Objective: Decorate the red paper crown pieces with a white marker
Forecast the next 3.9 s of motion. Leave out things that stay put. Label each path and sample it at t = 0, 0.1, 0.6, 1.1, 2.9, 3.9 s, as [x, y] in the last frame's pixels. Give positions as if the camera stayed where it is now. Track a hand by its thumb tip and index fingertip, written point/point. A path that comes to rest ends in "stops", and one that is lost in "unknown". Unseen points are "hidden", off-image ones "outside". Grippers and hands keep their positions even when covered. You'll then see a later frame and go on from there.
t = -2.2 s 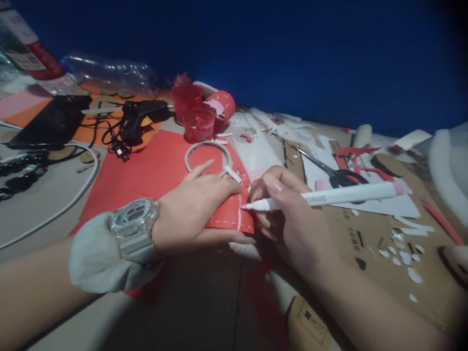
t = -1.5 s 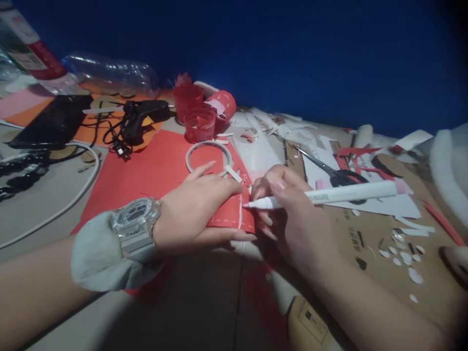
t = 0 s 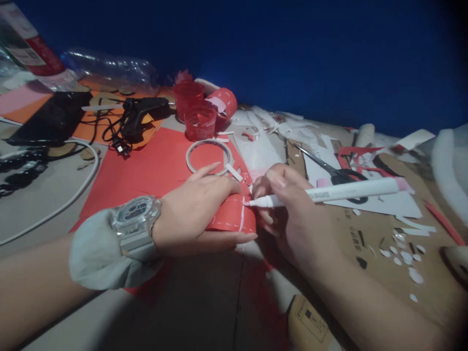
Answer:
white marker with pink end: [328, 194] [328, 192] [327, 191] [326, 191] [333, 206] [332, 209]
left hand: [260, 238]/[247, 203] [261, 237]/[244, 204] [263, 239]/[244, 205] [262, 239]/[243, 206] [269, 230]/[236, 202] [263, 229]/[236, 202]
right hand: [263, 167]/[267, 196] [266, 165]/[265, 192] [269, 165]/[265, 188] [268, 167]/[266, 189] [265, 184]/[265, 212] [260, 189]/[262, 215]

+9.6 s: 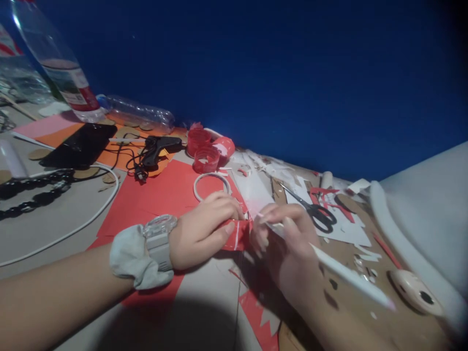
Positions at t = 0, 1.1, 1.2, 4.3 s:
red paper crown piece with white dashes: [237, 234] [236, 237] [235, 237] [239, 196]
left hand: [232, 224]/[241, 231] [234, 230]/[242, 237] [234, 231]/[241, 238] [236, 204]/[233, 204]

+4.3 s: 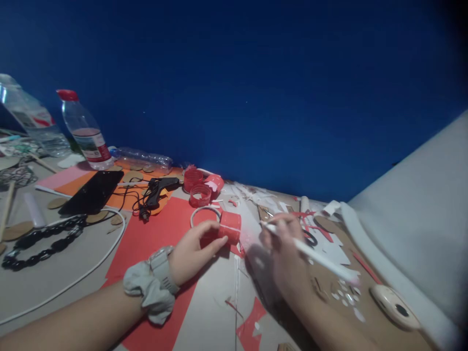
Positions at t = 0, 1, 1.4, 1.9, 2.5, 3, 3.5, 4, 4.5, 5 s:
white marker with pink end: hidden [280, 257] [273, 267] [274, 262] [272, 262] [274, 259] [273, 262] [276, 259] [277, 255] [280, 254]
red paper crown piece with white dashes: [230, 229] [230, 246] [229, 248] [228, 248] [226, 250] [229, 249] [229, 249] stops
left hand: [227, 237]/[225, 237] [227, 249]/[228, 237] [227, 251]/[228, 240] stops

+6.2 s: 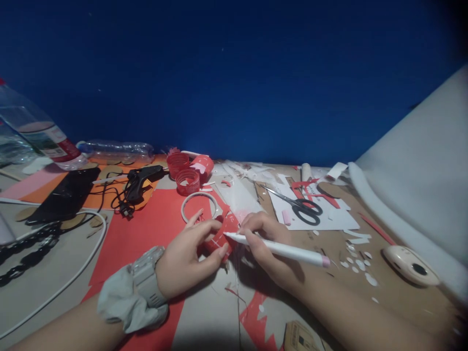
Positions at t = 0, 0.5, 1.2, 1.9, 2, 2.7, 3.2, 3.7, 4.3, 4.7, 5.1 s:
left hand: [225, 247]/[226, 240] [226, 248]/[231, 240] [223, 246]/[227, 242] [221, 244]/[221, 246] [222, 244]/[222, 245] [222, 246]/[225, 245] [223, 246]/[226, 247] [223, 246]/[225, 248] stops
right hand: [244, 231]/[245, 242] [246, 226]/[247, 237] [258, 227]/[242, 234] [238, 238]/[243, 241] [238, 238]/[242, 240] [243, 228]/[246, 235] [243, 232]/[243, 240] [241, 230]/[243, 238] [245, 225]/[247, 236] [246, 229]/[246, 240] [241, 231]/[243, 241]

